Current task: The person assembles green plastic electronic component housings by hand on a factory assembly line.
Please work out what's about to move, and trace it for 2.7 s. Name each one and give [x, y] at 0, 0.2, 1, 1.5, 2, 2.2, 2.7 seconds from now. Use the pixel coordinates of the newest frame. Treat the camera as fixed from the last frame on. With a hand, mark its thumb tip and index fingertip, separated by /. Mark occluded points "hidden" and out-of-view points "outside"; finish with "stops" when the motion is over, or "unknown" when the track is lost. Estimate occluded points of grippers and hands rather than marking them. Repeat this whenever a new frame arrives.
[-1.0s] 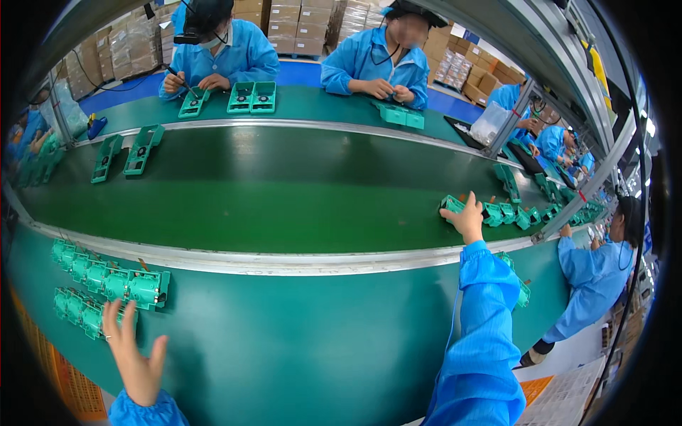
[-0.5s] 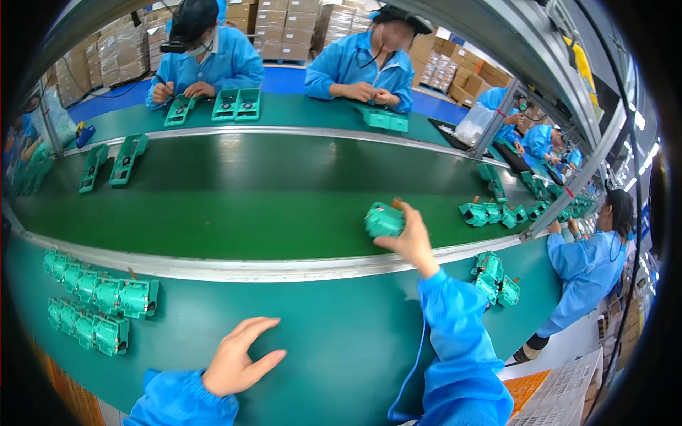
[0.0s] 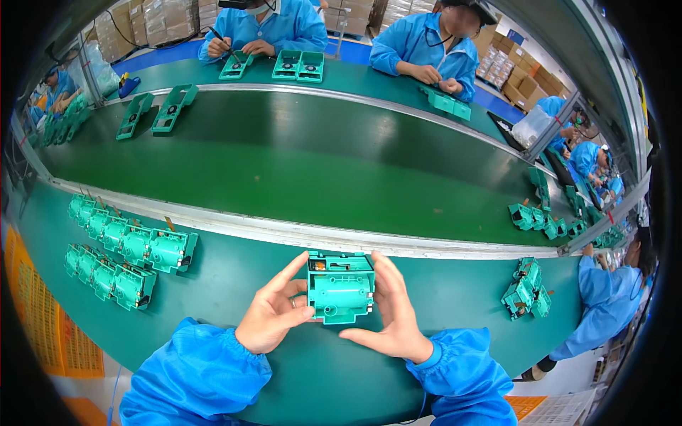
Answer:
green plastic housing with orange ribbon cable: [340, 288] [340, 287] [344, 299] [339, 292] [348, 296] [340, 288] [322, 307]
left hand: [313, 309]/[305, 256] [313, 312]/[303, 253] [314, 321]/[312, 261] [311, 306]/[312, 261] [308, 315]/[313, 275] [326, 332]/[312, 263] [275, 302]/[326, 290]
right hand: [348, 326]/[376, 259] [368, 307]/[373, 256] [374, 308]/[361, 282] [373, 303]/[359, 275] [380, 307]/[362, 286] [366, 315]/[358, 286] [340, 354]/[367, 292]

